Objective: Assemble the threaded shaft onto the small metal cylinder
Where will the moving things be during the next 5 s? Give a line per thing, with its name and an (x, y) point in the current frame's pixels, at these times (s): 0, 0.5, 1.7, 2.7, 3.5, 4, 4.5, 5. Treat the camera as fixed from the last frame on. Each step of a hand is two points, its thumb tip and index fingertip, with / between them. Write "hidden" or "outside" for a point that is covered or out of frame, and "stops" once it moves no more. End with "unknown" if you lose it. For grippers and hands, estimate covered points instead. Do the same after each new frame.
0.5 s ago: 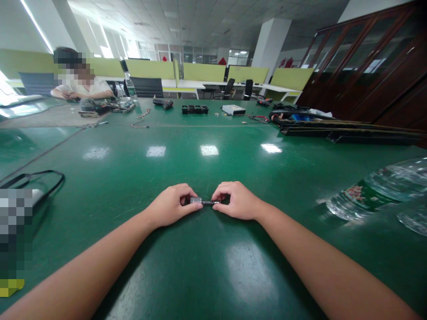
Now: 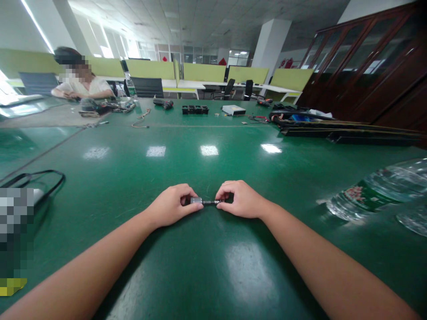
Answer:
black threaded shaft sleeve: (225, 200) (234, 192) (219, 202) (213, 201) (216, 202) (217, 202) (220, 202) (222, 201)
right hand: (219, 206)/(217, 203) (228, 197)/(226, 195) (214, 210)/(207, 201) (206, 208)/(203, 203) (208, 207)/(206, 205) (210, 208)/(209, 206) (213, 207)/(213, 205) (215, 206)/(216, 204)

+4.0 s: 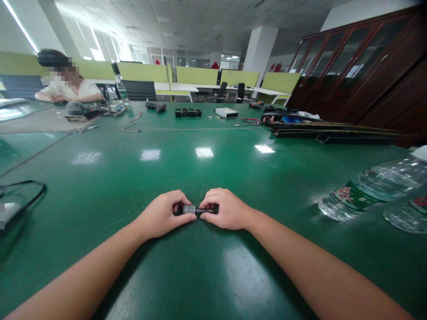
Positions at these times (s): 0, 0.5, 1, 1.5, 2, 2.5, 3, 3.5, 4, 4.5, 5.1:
black threaded shaft sleeve: (209, 210) (213, 210) (215, 209) (217, 208) (226, 199) (221, 205) (211, 210) stops
right hand: (202, 216)/(201, 214) (206, 216)/(206, 213) (208, 215)/(209, 212) (210, 213)/(210, 211) (220, 205)/(220, 204) (214, 212)/(214, 210) (208, 213)/(199, 205) (206, 217)/(199, 209) (204, 219)/(198, 211) (202, 215)/(197, 212) (206, 214)/(199, 212)

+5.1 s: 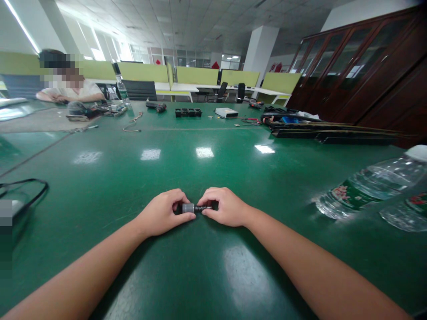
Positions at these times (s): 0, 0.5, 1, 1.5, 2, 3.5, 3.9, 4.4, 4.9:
black threaded shaft sleeve: (210, 207) (212, 207) (213, 205) (216, 204) (221, 199) (208, 209) stops
right hand: (205, 212)/(198, 210) (207, 213)/(201, 210) (208, 212)/(205, 209) (211, 209)/(209, 207) (217, 204)/(216, 203) (201, 216)/(197, 211) (201, 214)/(197, 211) (202, 215)/(198, 212) (204, 215)/(199, 213)

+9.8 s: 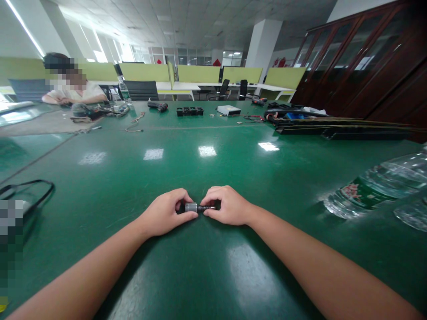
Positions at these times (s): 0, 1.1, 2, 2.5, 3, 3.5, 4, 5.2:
black threaded shaft sleeve: (212, 207) (215, 205) (226, 196) (213, 204) stops
right hand: (207, 213)/(202, 210) (208, 210)/(206, 208) (222, 201)/(221, 200) (206, 210)/(202, 205) (205, 208)/(200, 206) (203, 212)/(197, 206) (201, 211)/(195, 207) (205, 212)/(202, 209)

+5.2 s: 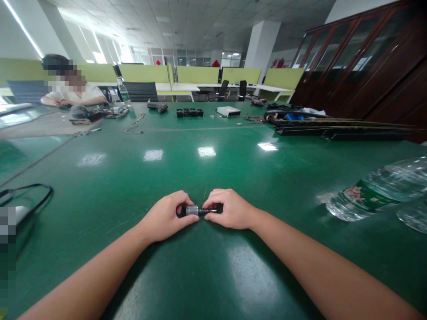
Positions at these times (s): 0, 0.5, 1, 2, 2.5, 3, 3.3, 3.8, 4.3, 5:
black threaded shaft sleeve: (213, 210) (215, 210) (216, 209) (223, 202) (222, 203) (215, 207) (215, 207) (214, 207) stops
right hand: (207, 217)/(204, 214) (209, 216)/(207, 213) (210, 216)/(209, 212) (219, 207)/(219, 205) (217, 209)/(217, 208) (209, 211)/(200, 205) (209, 213)/(202, 208) (208, 213)/(202, 210) (205, 216)/(198, 211) (206, 217)/(201, 213)

